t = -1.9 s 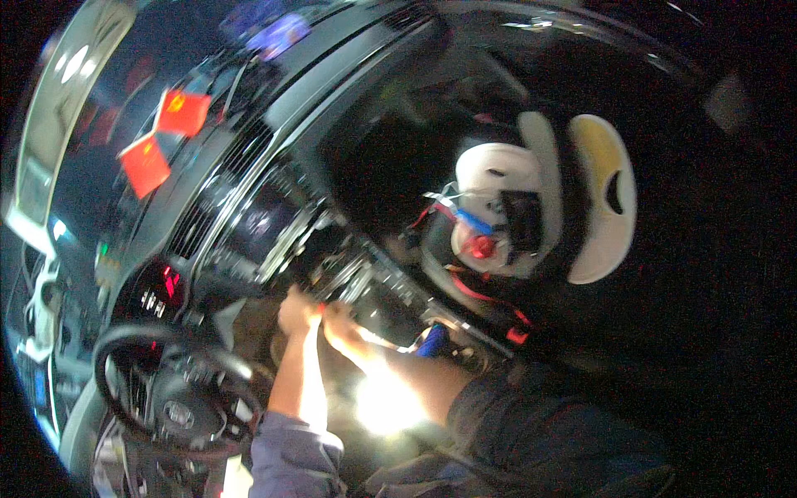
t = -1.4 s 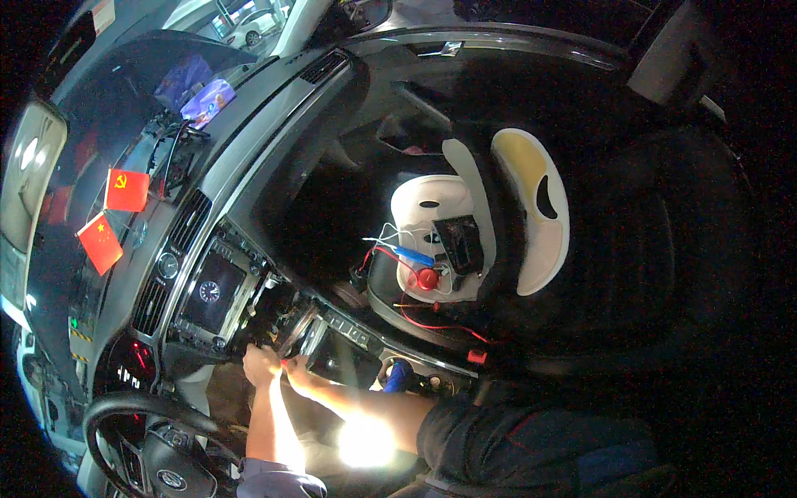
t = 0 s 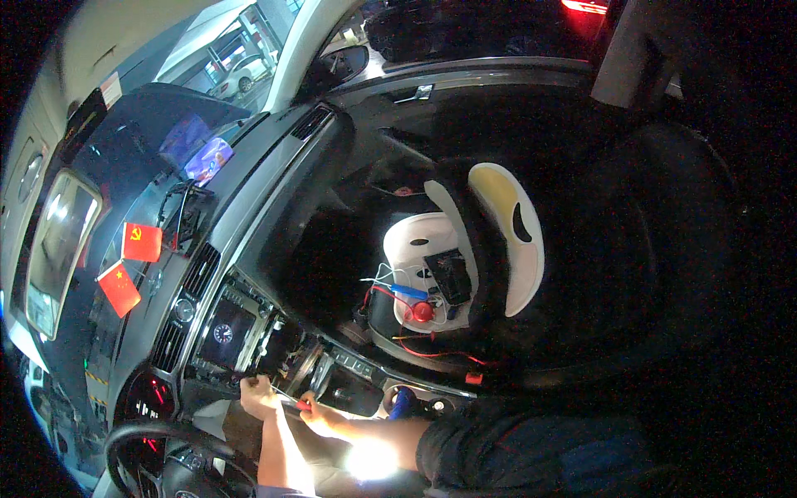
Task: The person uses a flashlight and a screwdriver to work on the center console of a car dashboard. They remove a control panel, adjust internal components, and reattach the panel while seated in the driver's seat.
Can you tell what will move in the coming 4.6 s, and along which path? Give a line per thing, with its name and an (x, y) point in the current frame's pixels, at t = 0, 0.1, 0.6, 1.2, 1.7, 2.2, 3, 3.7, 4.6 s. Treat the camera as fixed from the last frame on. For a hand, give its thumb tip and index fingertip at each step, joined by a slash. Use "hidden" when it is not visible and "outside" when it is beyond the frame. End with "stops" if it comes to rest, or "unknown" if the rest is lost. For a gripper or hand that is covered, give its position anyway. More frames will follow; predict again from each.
red-handled screwdriver: (300, 405) (305, 402) (303, 406) (289, 404) (274, 402) (333, 363) (413, 302) (424, 330) (424, 330)
blue LED work light: (377, 448) (377, 448) (377, 448) (377, 448) (377, 448) (377, 448) (377, 448) (372, 433) (280, 430)
left hand: (258, 376)/(256, 382) (260, 378)/(257, 385) (390, 394)/(383, 379) (427, 420)/(428, 416) (420, 402)/(419, 386) (329, 494)/(325, 489) (336, 495)/(332, 490) (356, 485)/(345, 477) (327, 453)/(322, 451)
right hand: (301, 412)/(296, 402) (302, 412)/(297, 403) (314, 430)/(310, 424) (332, 438)/(329, 437) (281, 423)/(281, 427) (302, 378)/(306, 376) (397, 325)/(397, 320) (389, 440)/(377, 431) (343, 448)/(338, 426)

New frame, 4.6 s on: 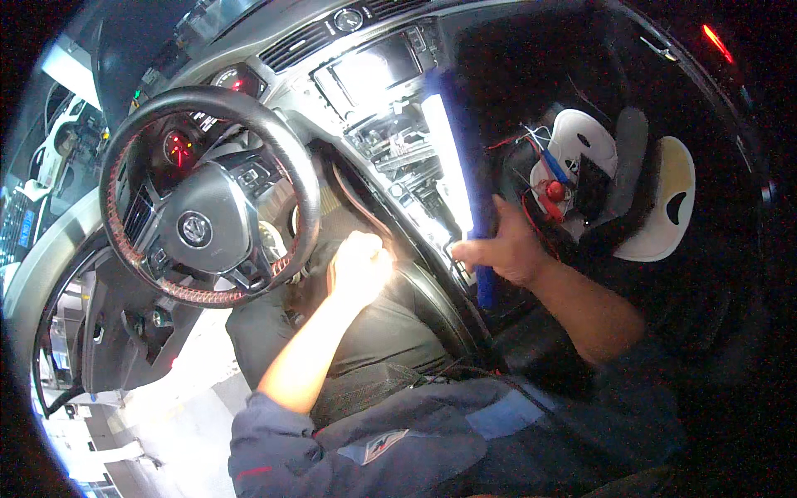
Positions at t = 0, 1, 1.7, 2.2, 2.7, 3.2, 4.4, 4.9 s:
blue LED work light: (458, 174) (520, 117) (404, 221) (384, 238) (407, 232) (399, 236) (401, 231) (404, 231)
left hand: (381, 255)/(378, 249) (424, 139)/(400, 133) (451, 279)/(443, 259) (417, 237)/(421, 233) (439, 244)/(436, 239) (426, 239)/(427, 244) (424, 241)/(425, 242) (432, 247)/(432, 243)
right hand: (455, 252)/(456, 227) (475, 216)/(485, 186) (441, 261)/(438, 271) (517, 245)/(526, 235) (513, 252)/(523, 243) (512, 251)/(524, 242) (511, 254)/(521, 252) (511, 253)/(524, 253)

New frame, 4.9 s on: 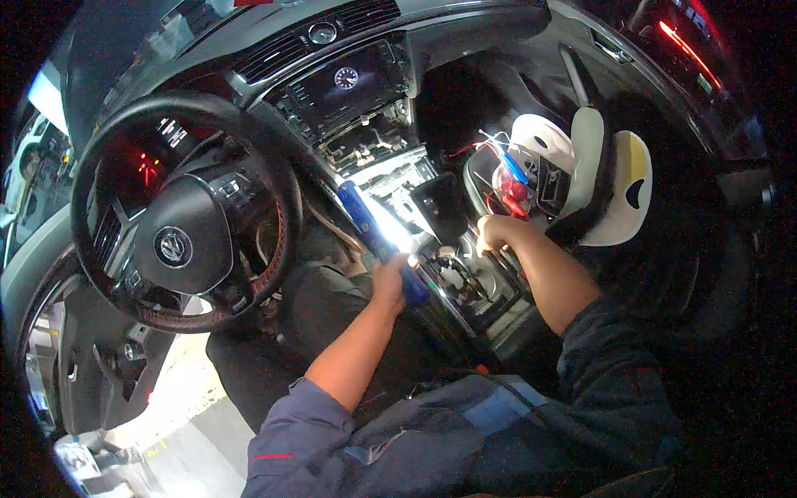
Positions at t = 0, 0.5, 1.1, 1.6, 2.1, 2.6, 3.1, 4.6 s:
blue LED work light: (380, 239) (341, 218) (345, 216) (343, 212) (328, 210) (341, 312) (332, 290) (358, 273)
black and silver console panel: (389, 166) (389, 166) (389, 166) (389, 166) (396, 168) (384, 158) (385, 148) (423, 195)
left hand: (403, 255)/(402, 251) (362, 218)/(360, 224) (362, 224)/(367, 226) (373, 227)/(363, 223) (369, 245)/(351, 237) (328, 314)/(316, 295) (334, 303)/(311, 281) (338, 296)/(325, 275)
right hand: (479, 254)/(491, 253) (423, 184)/(441, 183) (418, 193)/(438, 188) (436, 182)/(439, 184) (410, 167)/(412, 134) (408, 158)/(412, 150) (400, 139)/(408, 126) (390, 127)/(401, 90)

